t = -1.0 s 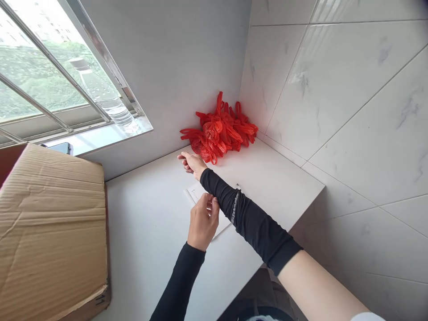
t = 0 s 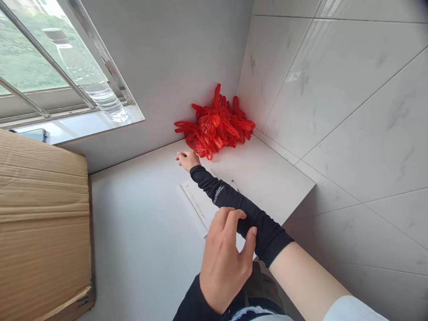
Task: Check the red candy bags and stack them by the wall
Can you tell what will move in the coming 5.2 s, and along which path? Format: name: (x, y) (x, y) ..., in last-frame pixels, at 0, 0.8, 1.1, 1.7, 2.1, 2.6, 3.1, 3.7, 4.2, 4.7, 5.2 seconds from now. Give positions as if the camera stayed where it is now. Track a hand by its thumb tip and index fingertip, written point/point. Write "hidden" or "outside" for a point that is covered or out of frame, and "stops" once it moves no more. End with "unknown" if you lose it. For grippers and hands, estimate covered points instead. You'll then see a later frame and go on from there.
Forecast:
red plastic candy bag: (197, 143) (197, 143) (197, 143) (198, 143) (188, 179) (184, 226) (189, 243) (171, 256) (171, 252) (172, 250) (179, 238)
left hand: (248, 225)/(246, 222) (239, 235)/(240, 238) (171, 224)/(175, 221) (183, 232)/(190, 224) (164, 210)/(169, 212) (164, 239)/(147, 220) (173, 261)/(170, 251) (147, 262)/(149, 263) (163, 260)/(155, 247) (126, 271)/(132, 256) (128, 264)/(141, 262)
right hand: (176, 153)/(178, 158) (183, 133)/(179, 141) (198, 146)/(198, 151) (196, 155)/(199, 154) (191, 180)/(194, 173) (188, 227)/(185, 227) (201, 222)/(195, 216) (197, 224)/(199, 226) (193, 234)/(191, 223) (212, 201)/(212, 209) (214, 198)/(215, 192)

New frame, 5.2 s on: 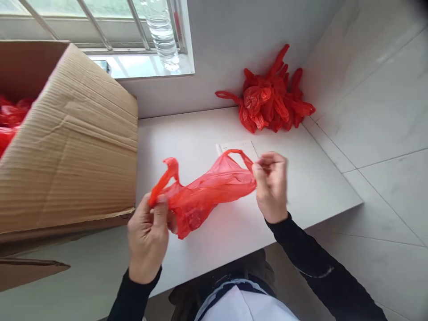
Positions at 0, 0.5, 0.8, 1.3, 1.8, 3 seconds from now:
red plastic candy bag: (206, 193) (199, 205) (196, 210) (180, 231) (181, 225) (190, 226)
left hand: (164, 198)/(173, 201) (187, 211)/(170, 186) (170, 219)/(166, 202) (140, 231)/(156, 234) (152, 229)/(113, 201) (168, 237)/(106, 225)
right hand: (255, 167)/(257, 161) (203, 218)/(196, 220) (219, 195)/(217, 184) unknown

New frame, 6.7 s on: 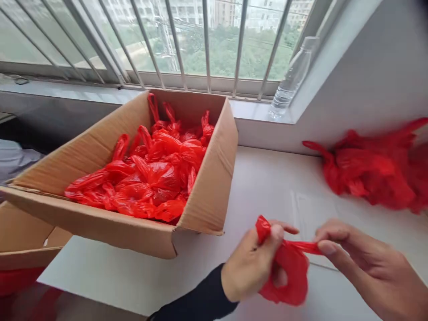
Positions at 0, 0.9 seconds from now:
red plastic candy bag: (286, 270) (327, 300)
left hand: (283, 227)/(301, 242) (299, 265)/(331, 251)

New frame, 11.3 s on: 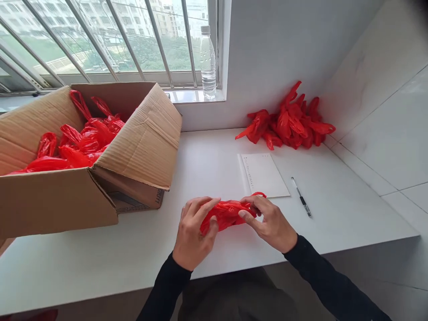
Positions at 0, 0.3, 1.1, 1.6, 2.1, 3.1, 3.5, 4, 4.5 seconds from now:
red plastic candy bag: (227, 214) (219, 210) (235, 198) (214, 208) (218, 206) (214, 212) (208, 211) (212, 217) (207, 215)
left hand: (213, 215)/(219, 201) (198, 200)/(201, 199) (204, 200)/(202, 199) (213, 214)/(197, 196) (210, 213)/(207, 202) (210, 207)/(203, 202) (196, 210)/(197, 202) (206, 231)/(197, 210) (172, 234)/(166, 228)
right hand: (242, 211)/(241, 207) (256, 198)/(254, 199) (274, 197)/(290, 189) (237, 207)/(227, 201) (239, 182)/(235, 185) (245, 212)/(241, 210) (241, 210)/(232, 196) (241, 207)/(235, 205) (243, 205)/(238, 185)

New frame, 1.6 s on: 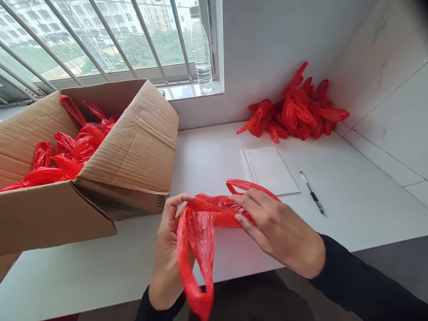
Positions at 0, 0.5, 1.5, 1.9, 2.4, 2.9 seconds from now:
red plastic candy bag: (215, 217) (219, 215) (216, 221) (209, 220) (213, 229) (207, 228)
left hand: (214, 225)/(196, 204) (210, 224)/(207, 210) (211, 216)/(203, 210) (196, 220)/(197, 210) (207, 246)/(196, 223) (169, 251)/(162, 244)
right hand: (241, 213)/(231, 206) (242, 186)/(237, 190) (251, 220)/(246, 218) (247, 218)/(235, 203) (246, 215)/(239, 212) (249, 214)/(241, 191)

